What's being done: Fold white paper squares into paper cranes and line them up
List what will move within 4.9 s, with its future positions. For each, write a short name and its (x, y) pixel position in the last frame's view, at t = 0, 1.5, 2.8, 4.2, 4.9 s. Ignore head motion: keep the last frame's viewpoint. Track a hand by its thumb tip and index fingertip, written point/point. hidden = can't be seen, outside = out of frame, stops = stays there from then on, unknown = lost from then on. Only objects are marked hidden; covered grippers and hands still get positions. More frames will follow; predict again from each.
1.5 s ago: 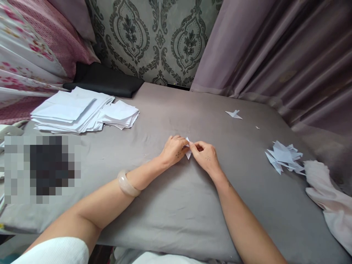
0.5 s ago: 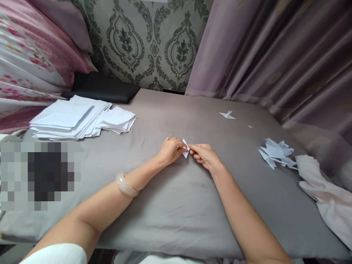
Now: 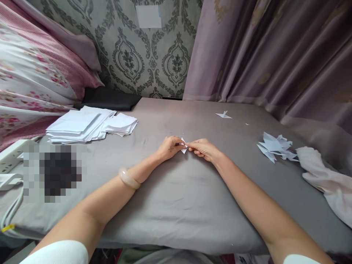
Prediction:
white paper crane: (184, 146) (186, 146) (179, 140) (201, 115) (209, 111)
left hand: (186, 146)/(186, 147) (187, 146)/(188, 148) (178, 138)/(179, 140) (199, 115)/(195, 117) (209, 114)/(205, 115)

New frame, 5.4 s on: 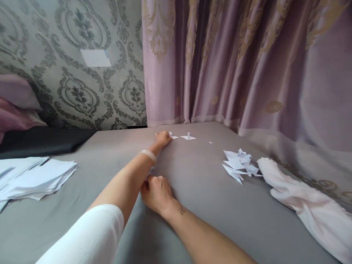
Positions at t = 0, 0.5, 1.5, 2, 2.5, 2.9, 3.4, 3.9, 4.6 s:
white paper square: (46, 172) (46, 172) (46, 172) (46, 172) (46, 172) (51, 169) (70, 162) (116, 200) (115, 201)
left hand: (172, 138)/(170, 140) (172, 139)/(169, 139) (110, 187)/(113, 184) (105, 190)/(111, 189) (78, 175)/(84, 167) (45, 182)/(53, 169) (47, 166)/(63, 161) (105, 190)/(116, 190) (103, 190)/(110, 193)
right hand: (147, 184)/(146, 187) (147, 184)/(145, 187) (145, 183)/(146, 188) (142, 184)/(145, 188) (141, 185)/(146, 188) (140, 185)/(145, 188) (136, 183)/(142, 185) (121, 193)/(130, 195) (120, 196)/(129, 199)

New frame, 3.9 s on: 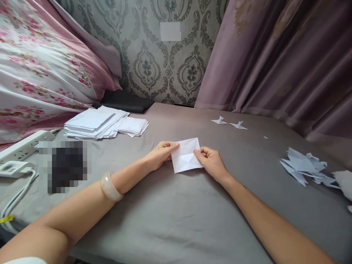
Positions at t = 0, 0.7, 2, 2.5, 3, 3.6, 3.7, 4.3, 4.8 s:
left hand: (183, 145)/(184, 148) (181, 144)/(181, 148) (175, 143)/(175, 141) (180, 160)/(187, 154) (185, 156)/(181, 162) (184, 156)/(176, 161) (183, 157)/(176, 161) (184, 162)/(190, 164) (185, 165)/(175, 169)
right hand: (193, 150)/(194, 155) (193, 152)/(193, 158) (200, 152)/(197, 154) (202, 154)/(199, 153) (200, 167)/(202, 167) (199, 155)/(207, 164) (199, 156)/(207, 164) (203, 161)/(193, 160) (204, 162)/(199, 164)

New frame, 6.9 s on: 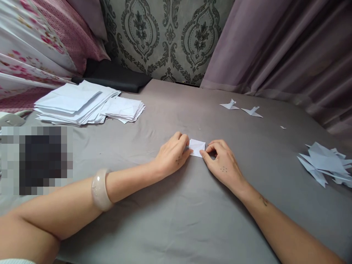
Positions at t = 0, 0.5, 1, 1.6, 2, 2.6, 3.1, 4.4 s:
left hand: (190, 150)/(188, 147) (196, 156)/(192, 157) (187, 154)/(187, 156) (189, 150)/(184, 154) (187, 148)/(182, 154) (188, 150)/(182, 154) (182, 148)/(185, 153) (186, 152)/(186, 154)
right hand: (202, 152)/(206, 155) (205, 154)/(197, 146) (200, 161)/(195, 156) (202, 152)/(200, 156) (199, 149)/(202, 156) (198, 150)/(201, 156) (199, 151)/(198, 151) (211, 153)/(207, 148)

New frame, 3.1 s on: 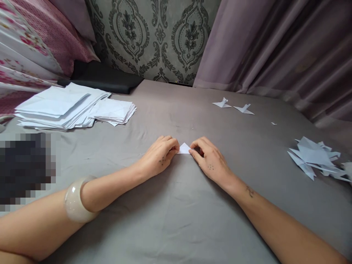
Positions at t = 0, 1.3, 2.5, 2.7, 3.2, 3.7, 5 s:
left hand: (174, 149)/(177, 153) (178, 152)/(178, 155) (184, 148)/(186, 144) (184, 147)/(185, 143) (186, 146)/(185, 141) (187, 149)/(191, 144) (178, 143)/(172, 136)
right hand: (192, 150)/(191, 151) (203, 152)/(199, 147) (188, 153)/(192, 141) (189, 152)/(190, 139) (189, 153)/(189, 141) (188, 150)/(194, 138) (203, 147)/(194, 140)

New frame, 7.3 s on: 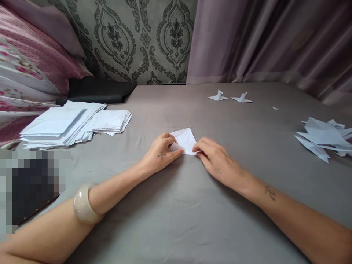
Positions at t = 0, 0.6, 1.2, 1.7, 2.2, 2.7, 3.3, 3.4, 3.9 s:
left hand: (183, 150)/(178, 149) (177, 153)/(179, 155) (183, 148)/(175, 127) (183, 155)/(187, 155) (183, 161)/(188, 157) (195, 171)/(200, 155) (189, 164)/(184, 162) (187, 159)/(183, 161) (176, 152)/(183, 152)
right hand: (201, 153)/(195, 155) (202, 158)/(188, 157) (198, 158)/(189, 157) (204, 163)/(198, 167) (214, 163)/(207, 169) (216, 163)/(211, 171) (200, 145)/(198, 147) (197, 147)/(197, 148) (200, 148)/(197, 151)

